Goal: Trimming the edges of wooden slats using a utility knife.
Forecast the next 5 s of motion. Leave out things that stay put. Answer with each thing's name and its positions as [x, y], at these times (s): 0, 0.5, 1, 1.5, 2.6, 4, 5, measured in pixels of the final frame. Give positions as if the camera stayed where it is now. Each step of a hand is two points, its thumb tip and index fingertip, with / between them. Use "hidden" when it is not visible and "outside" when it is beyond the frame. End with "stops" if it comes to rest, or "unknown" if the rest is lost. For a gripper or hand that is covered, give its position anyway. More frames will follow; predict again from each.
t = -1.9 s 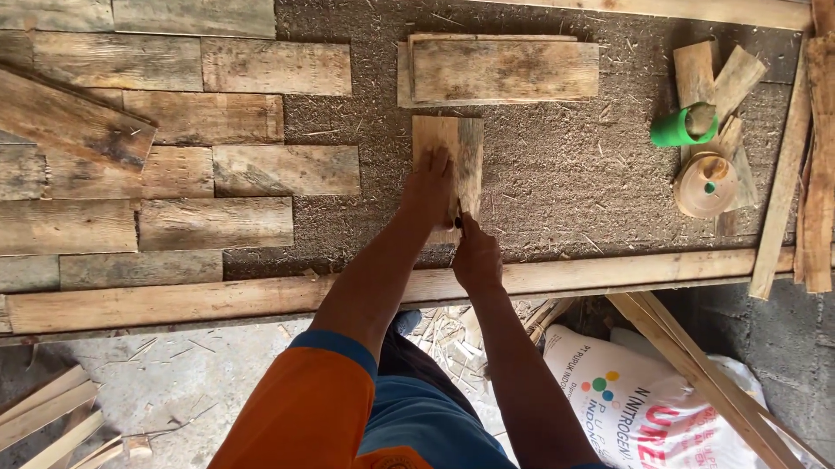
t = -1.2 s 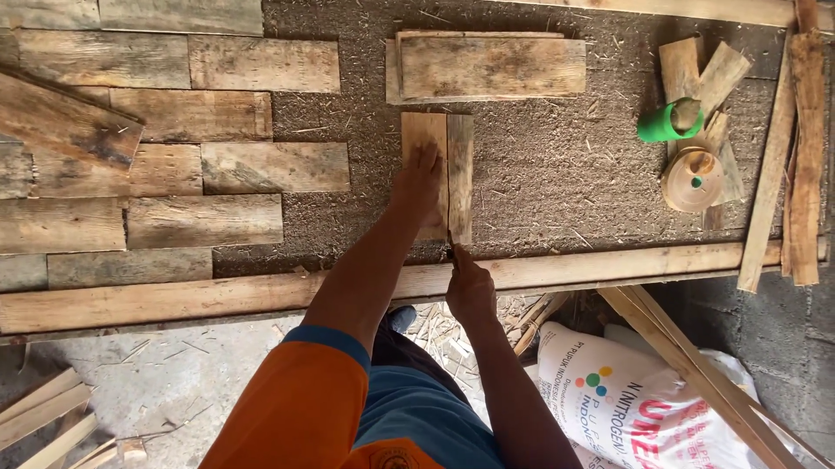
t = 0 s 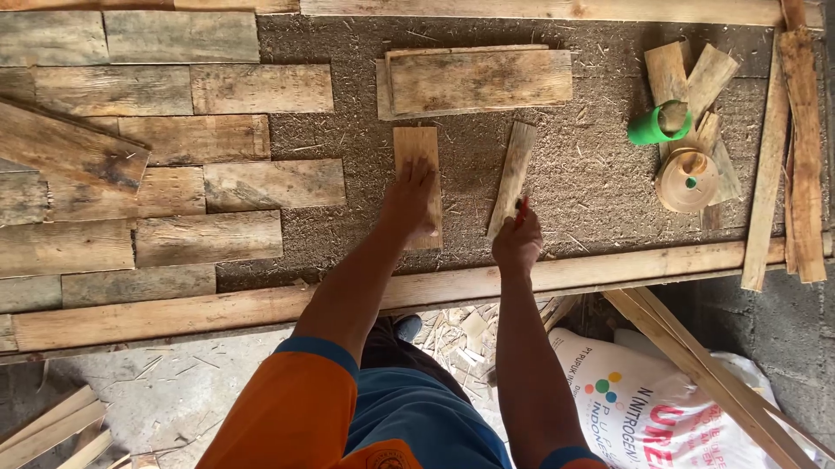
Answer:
red utility knife: [522, 211] [449, 190] [445, 198] [445, 206] [449, 253] [458, 206] [462, 213]
left hand: [434, 237]/[431, 167] [436, 235]/[437, 176] [434, 234]/[437, 181] [436, 234]/[439, 186] [435, 229]/[436, 177] [426, 203]/[433, 186] [391, 139]/[396, 129]
right hand: [512, 217]/[525, 207] [455, 198]/[449, 183] [448, 211]/[445, 193] [451, 219]/[447, 203] [456, 271]/[453, 249] [433, 240]/[447, 221] [434, 244]/[452, 221]

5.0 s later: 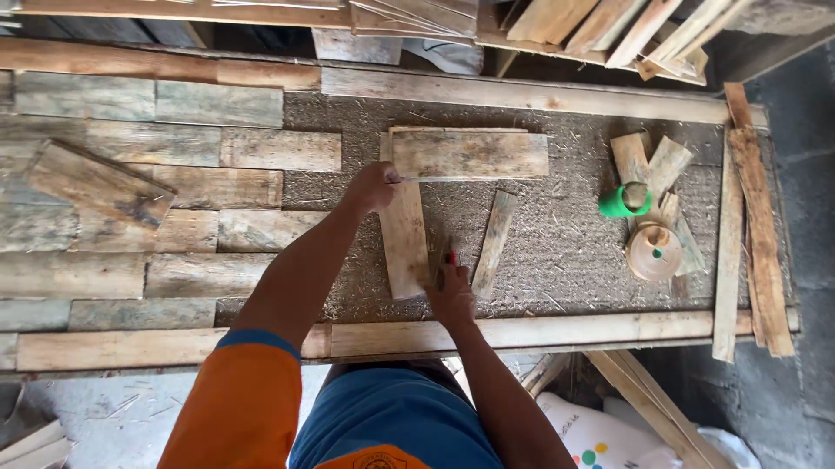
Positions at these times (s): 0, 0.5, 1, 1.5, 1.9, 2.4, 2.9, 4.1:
red utility knife: [451, 258] [532, 264] [530, 268] [530, 268] [530, 268] [530, 268] [530, 268] [533, 246]
light tan wooden slat: [404, 237] [392, 252] [403, 264] [421, 244] [420, 238] [419, 237] [424, 236] [415, 233]
narrow grey wood strip: [494, 244] [494, 244] [502, 241] [521, 242] stops
left hand: [389, 189]/[394, 181] [338, 262]/[330, 251] [354, 271]/[346, 267] [372, 248]/[366, 243] [360, 242]/[364, 237] [351, 237]/[355, 231] [361, 243]/[352, 231] [451, 261]/[449, 251]
right hand: [424, 286]/[442, 265] [507, 276]/[523, 255] [462, 281]/[473, 249] [458, 264]/[478, 240] [455, 260]/[468, 239] [455, 257]/[469, 236] [459, 258]/[473, 235] [524, 265]/[543, 251]

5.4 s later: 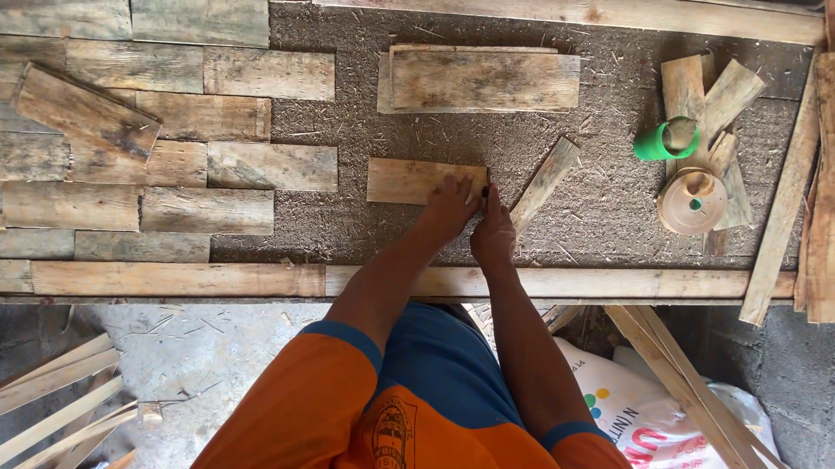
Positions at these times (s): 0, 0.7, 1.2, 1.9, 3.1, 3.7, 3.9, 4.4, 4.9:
red utility knife: [487, 193] [486, 201] [483, 217] [481, 227] [492, 225] [489, 219] [489, 217] [479, 195] [475, 190]
light tan wooden slat: [427, 182] [424, 182] [424, 182] [424, 182] [419, 182] [408, 188] [407, 196] stops
left hand: [462, 214]/[477, 193] [458, 219]/[475, 193] [455, 221]/[475, 195] [460, 221]/[473, 209] [440, 197]/[455, 170] [426, 204]/[448, 170] [427, 216]/[446, 171] [440, 215]/[465, 179] [439, 214]/[466, 177]
right hand: [488, 217]/[496, 179] [490, 223]/[489, 195] [486, 242]/[487, 214] [481, 257]/[487, 224] [489, 247]/[504, 215] [487, 239]/[499, 208] [487, 236]/[500, 204] [478, 218]/[489, 184] [475, 211]/[484, 180]

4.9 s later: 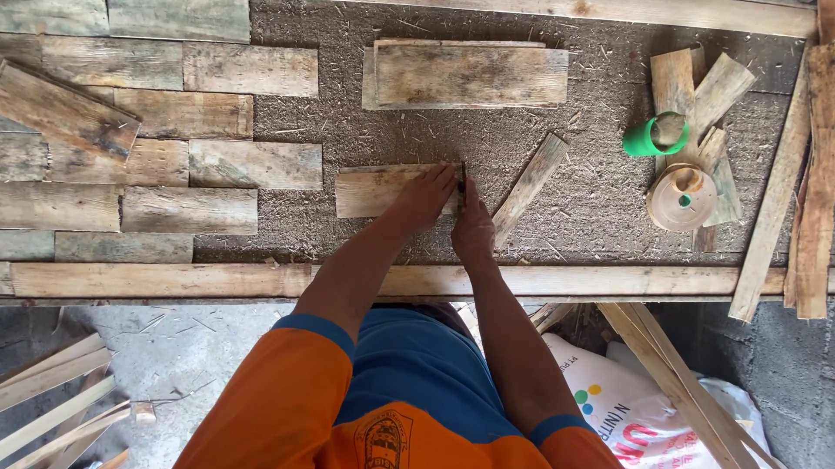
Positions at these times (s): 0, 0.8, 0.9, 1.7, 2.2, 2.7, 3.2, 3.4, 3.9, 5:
red utility knife: [463, 186] [461, 180] [462, 178] [462, 177] [463, 188] [467, 191] [471, 201] [464, 198] [460, 196] [461, 224]
right hand: [465, 208]/[473, 177] [466, 209]/[469, 175] [467, 208]/[468, 175] [468, 203]/[468, 170] [467, 215]/[469, 184] [476, 213]/[474, 183] [473, 226]/[479, 195] [469, 224]/[473, 193] [467, 228]/[469, 189] [465, 256]/[468, 220]

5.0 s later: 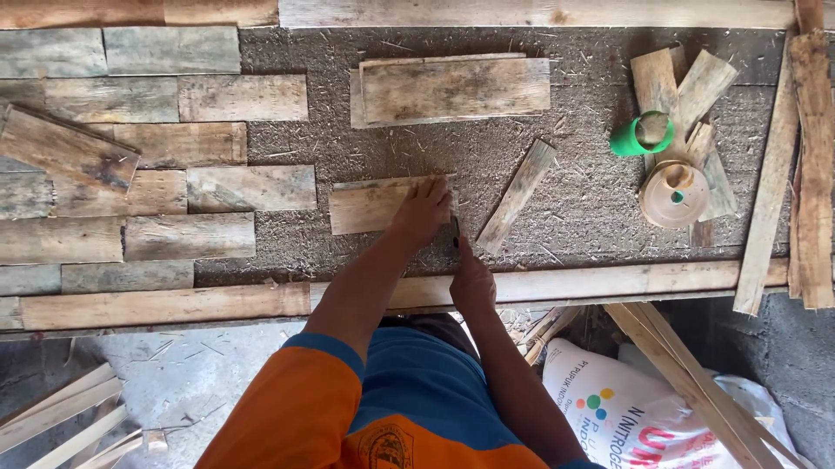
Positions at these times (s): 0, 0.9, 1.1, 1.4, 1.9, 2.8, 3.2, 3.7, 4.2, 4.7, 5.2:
red utility knife: [457, 237] [549, 254] [565, 268] [525, 281] [517, 281] [559, 269] [558, 264] [553, 265] [561, 275] stops
left hand: [434, 218]/[449, 190] [444, 274]/[453, 245] [450, 288]/[458, 258] stops
right hand: [463, 269]/[463, 233] [555, 270]/[559, 245] [561, 285]/[568, 262] [527, 316]/[539, 281] [529, 299]/[528, 278] [566, 278]/[561, 275] [562, 266]/[570, 279] [557, 268]/[569, 285] [564, 285]/[566, 290] [565, 288]/[563, 269] [568, 281]/[565, 283]

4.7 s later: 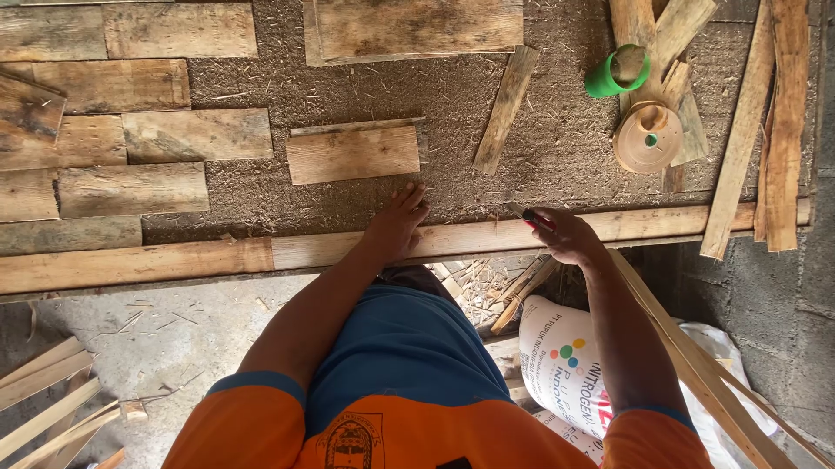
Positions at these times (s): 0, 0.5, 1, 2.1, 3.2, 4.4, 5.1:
red utility knife: [530, 218] [528, 215] [526, 206] [521, 210] [520, 226] [455, 180] [454, 153]
left hand: [419, 237]/[427, 204] [420, 237]/[427, 204] [419, 237]/[427, 203] [418, 236]/[426, 204] [418, 238]/[426, 205] [375, 181]/[386, 158] [379, 181]/[408, 151]
right hand: [532, 230]/[530, 212] [534, 223]/[532, 227] [530, 210]/[535, 219] [526, 215]/[525, 223] [521, 236]/[533, 214] [458, 199]/[466, 161] [434, 176]/[441, 159]

